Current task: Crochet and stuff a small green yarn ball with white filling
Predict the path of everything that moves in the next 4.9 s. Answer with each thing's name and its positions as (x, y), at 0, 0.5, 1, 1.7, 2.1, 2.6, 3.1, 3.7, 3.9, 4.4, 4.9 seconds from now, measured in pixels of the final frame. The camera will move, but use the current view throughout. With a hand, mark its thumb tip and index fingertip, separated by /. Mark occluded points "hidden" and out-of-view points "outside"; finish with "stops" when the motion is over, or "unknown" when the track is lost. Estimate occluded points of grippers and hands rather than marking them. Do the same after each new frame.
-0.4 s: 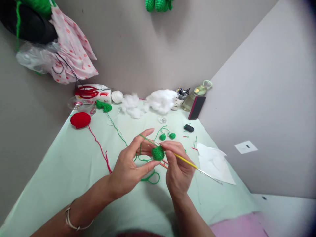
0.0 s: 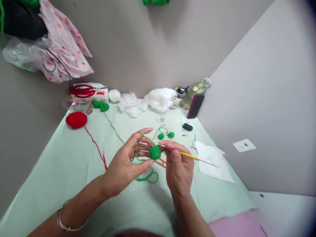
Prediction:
yellow-handled crochet hook: (189, 155) (193, 152) (196, 156) (193, 156) (186, 171) (172, 189) (172, 200) (192, 166) (190, 157) (186, 160) (187, 149)
green crochet ball in progress: (155, 153) (152, 156) (150, 156) (148, 157) (149, 154) (147, 149) (153, 155) (146, 152) (145, 154) (150, 156) (147, 159)
left hand: (154, 159)/(152, 132) (148, 164)/(158, 139) (143, 161)/(160, 150) (141, 160)/(159, 155) (145, 157)/(158, 146) (151, 150)/(146, 137) (155, 153)/(155, 134) (152, 156)/(147, 125) (150, 159)/(148, 124) (151, 150)/(154, 132) (150, 147)/(158, 137)
right hand: (173, 148)/(168, 147) (182, 151)/(171, 152) (177, 155)/(166, 157) (171, 156)/(162, 161) (161, 159)/(153, 160) (157, 162)/(149, 154) (155, 165)/(149, 162) (170, 158)/(164, 156) (173, 154)/(167, 154) (166, 155)/(161, 154) (176, 148)/(170, 152)

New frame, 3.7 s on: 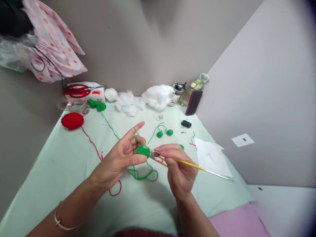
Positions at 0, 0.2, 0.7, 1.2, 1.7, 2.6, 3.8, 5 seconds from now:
yellow-handled crochet hook: (190, 164) (187, 155) (184, 158) (185, 147) (186, 161) (188, 148) (192, 151) (184, 156)
green crochet ball in progress: (143, 151) (142, 153) (147, 155) (144, 158) (154, 157) (150, 155) (149, 156) (150, 159)
left hand: (149, 155)/(144, 123) (147, 158)/(145, 123) (148, 149)/(151, 130) (147, 146)/(155, 135) (157, 159)/(154, 133) (155, 158)/(149, 127) (154, 156)/(150, 129) (156, 164)/(153, 134)
right hand: (167, 156)/(161, 155) (171, 152)/(164, 153) (163, 154)/(158, 153) (173, 146)/(168, 150) (163, 151)/(157, 150) (172, 149)/(164, 152) (172, 152)/(164, 154) (165, 153)/(158, 152)

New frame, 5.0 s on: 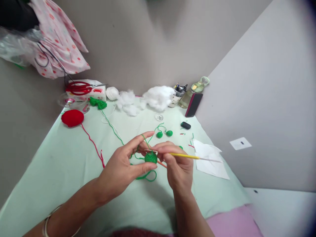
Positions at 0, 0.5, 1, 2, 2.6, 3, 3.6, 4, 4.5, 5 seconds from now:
yellow-handled crochet hook: (185, 156) (188, 147) (172, 193) (199, 158) (188, 163) (190, 172) (196, 160) (172, 199) (194, 151) (189, 148)
left hand: (156, 164)/(154, 134) (157, 164)/(155, 138) (155, 150)/(156, 136) (153, 150)/(156, 135) (155, 157)/(150, 128) (155, 157)/(151, 129) (156, 159)/(153, 132) (155, 152)/(152, 134) (154, 157)/(155, 134) (151, 150)/(160, 139)
right hand: (166, 153)/(159, 152) (174, 151)/(166, 156) (159, 161)/(153, 157) (178, 151)/(171, 151) (170, 153)/(165, 151) (170, 157)/(165, 154) (172, 158)/(163, 158) (159, 162)/(152, 160) (178, 150)/(171, 153) (178, 149)/(172, 153)

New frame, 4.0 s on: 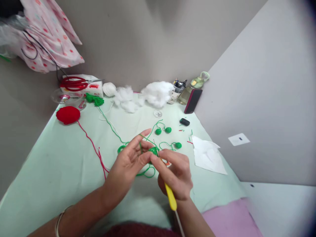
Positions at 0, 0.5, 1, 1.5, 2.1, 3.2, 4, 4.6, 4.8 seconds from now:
yellow-handled crochet hook: (170, 196) (193, 147) (188, 144) (187, 148) (189, 154) (184, 145) (194, 153) (193, 149) (188, 145)
green crochet ball in progress: (154, 153) (146, 153) (148, 157) (148, 156) (144, 156) (144, 153) (145, 150) (150, 152) (152, 152)
left hand: (153, 149)/(150, 131) (153, 154)/(153, 130) (149, 147)/(158, 135) (156, 161)/(153, 130) (150, 158)/(156, 134) (151, 156)/(150, 144) (153, 150)/(154, 135) (148, 147)/(155, 132) (150, 149)/(157, 133)
right hand: (157, 159)/(150, 157) (177, 147)/(169, 150) (177, 146)/(171, 150) (170, 148)/(163, 150) (167, 155)/(158, 157) (167, 146)/(161, 149) (173, 149)/(165, 149) (179, 146)/(171, 149) (180, 142)/(171, 145)

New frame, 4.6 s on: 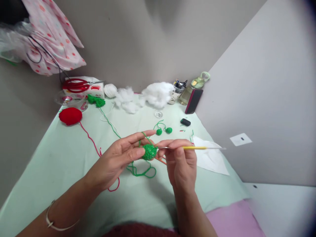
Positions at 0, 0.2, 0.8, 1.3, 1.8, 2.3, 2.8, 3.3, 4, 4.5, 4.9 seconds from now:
yellow-handled crochet hook: (192, 148) (187, 145) (191, 146) (196, 152) (195, 154) (170, 195) (191, 197) (192, 148) (190, 145) (192, 157) (192, 148)
green crochet ball in progress: (150, 152) (152, 152) (151, 152) (149, 152) (147, 152) (149, 151) (155, 158) (148, 154) (150, 155) (151, 159) (148, 155)
left hand: (147, 146)/(155, 132) (150, 149)/(156, 133) (155, 154)/(155, 131) (152, 155)/(155, 139) (150, 155)/(154, 135) (151, 153)/(150, 133) (155, 154)/(159, 136) (150, 149)/(153, 133) (149, 145)/(158, 135) (156, 165)/(152, 128) (152, 160)/(150, 126)
right hand: (178, 146)/(170, 149) (179, 142)/(171, 145) (178, 144)/(170, 148) (175, 150)/(166, 153) (172, 152)/(163, 155) (157, 159)/(147, 157) (168, 166)/(161, 162) (176, 147)/(170, 149) (181, 146)/(173, 150) (172, 155)/(165, 154) (176, 149)/(168, 152)

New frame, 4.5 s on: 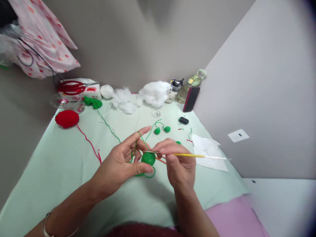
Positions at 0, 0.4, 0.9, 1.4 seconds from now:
yellow-handled crochet hook: (188, 155) (187, 146) (187, 190) (193, 184)
left hand: (153, 164)/(148, 128) (149, 159)/(146, 126) (151, 156)/(146, 128) (152, 161)/(156, 136)
right hand: (168, 154)/(161, 153) (171, 148)/(164, 151) (159, 162)/(151, 159) (166, 163)/(158, 159)

